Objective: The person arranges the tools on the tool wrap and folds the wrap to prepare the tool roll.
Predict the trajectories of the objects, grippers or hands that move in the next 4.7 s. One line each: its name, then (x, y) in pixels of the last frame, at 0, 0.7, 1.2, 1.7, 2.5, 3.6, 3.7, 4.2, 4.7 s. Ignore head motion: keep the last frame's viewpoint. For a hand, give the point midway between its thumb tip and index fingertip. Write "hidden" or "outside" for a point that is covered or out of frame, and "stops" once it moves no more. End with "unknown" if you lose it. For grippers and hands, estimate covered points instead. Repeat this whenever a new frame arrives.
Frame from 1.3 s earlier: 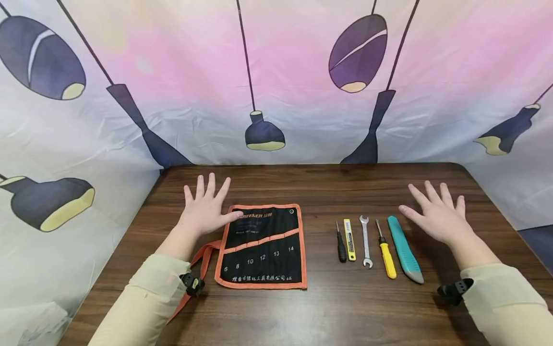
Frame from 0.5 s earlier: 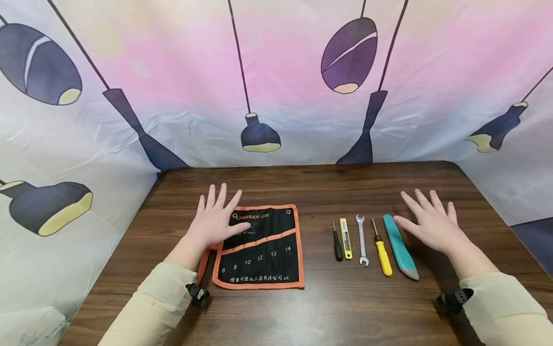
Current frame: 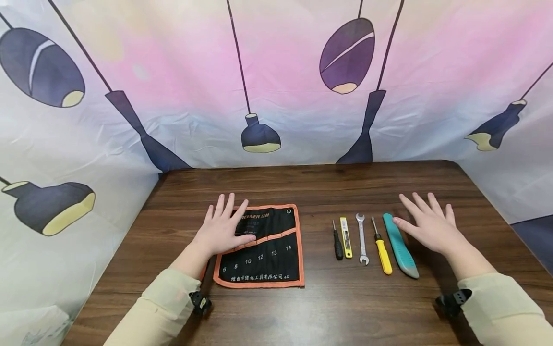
left hand: (243, 219) (250, 227) (252, 234) (255, 238) (253, 238) (259, 240) (258, 240) (254, 243) (245, 243)

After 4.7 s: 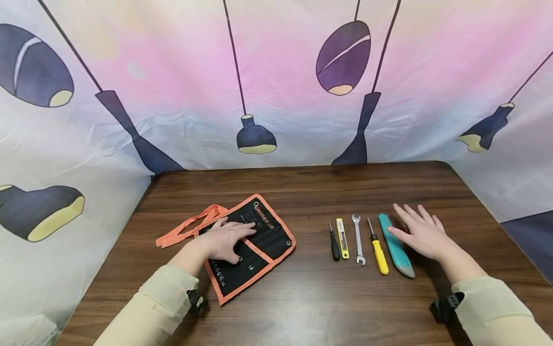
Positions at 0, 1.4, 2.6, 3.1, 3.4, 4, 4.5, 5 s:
left hand: (241, 246) (244, 244) (246, 243) (246, 247) (246, 246) (250, 253) (247, 263) (247, 265)

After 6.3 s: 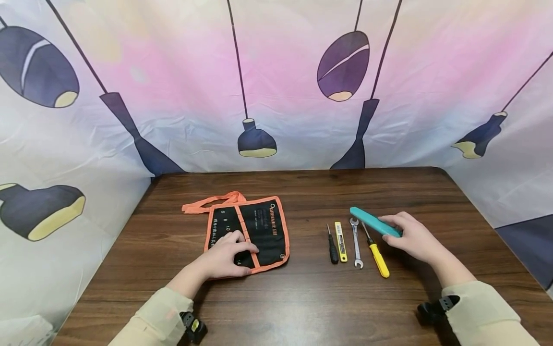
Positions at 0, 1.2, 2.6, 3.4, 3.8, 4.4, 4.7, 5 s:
teal utility knife: (378, 225) (334, 228) (297, 253) (285, 259) (281, 259) stops
right hand: (376, 228) (331, 230) (295, 255) (282, 260) (273, 262) (286, 259) (294, 258) (294, 257)

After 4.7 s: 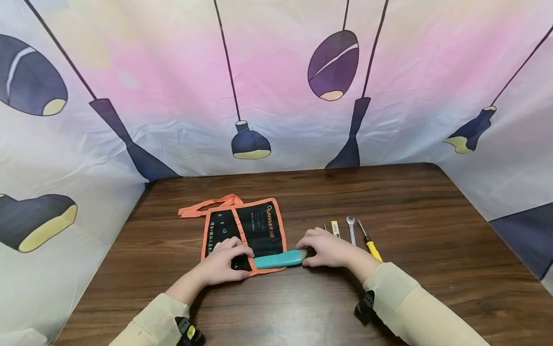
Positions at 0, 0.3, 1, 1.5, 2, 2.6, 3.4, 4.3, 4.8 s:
teal utility knife: (279, 260) (278, 261) (267, 261) (258, 261) stops
right hand: (292, 258) (291, 258) (279, 259) (271, 260) (263, 261) (255, 262) (249, 264) (254, 262) (253, 262)

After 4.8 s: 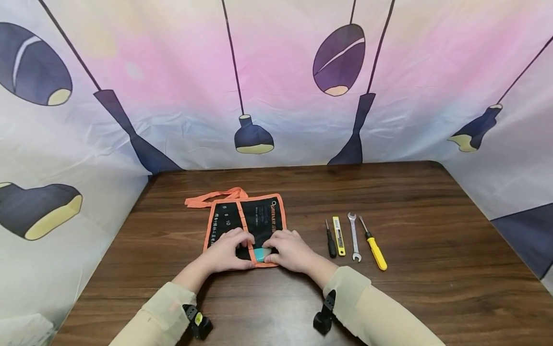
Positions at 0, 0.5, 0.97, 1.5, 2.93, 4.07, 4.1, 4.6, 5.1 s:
yellow-handled screwdriver: (374, 247) (374, 247) (374, 247) (374, 247) (374, 240) (356, 229) (354, 228) (330, 224) (314, 226)
right hand: (256, 255) (271, 247) (315, 231) (349, 228) (373, 248) (355, 233) (354, 233) (330, 228) (313, 230)

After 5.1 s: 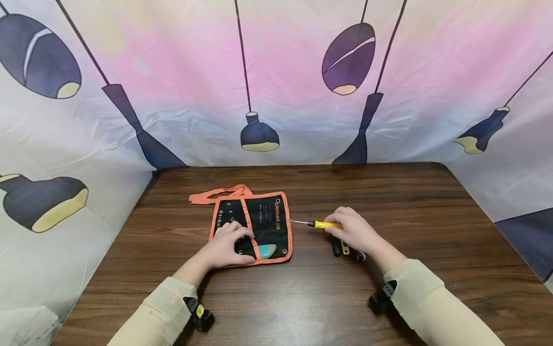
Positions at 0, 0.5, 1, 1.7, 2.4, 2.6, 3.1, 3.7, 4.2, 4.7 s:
yellow-handled screwdriver: (321, 224) (300, 227) (290, 234) (278, 238) (271, 239) (271, 239) (271, 239) (266, 238) stops
right hand: (318, 229) (298, 230) (288, 236) (275, 240) (267, 241) (272, 239) (285, 237) (279, 236) stops

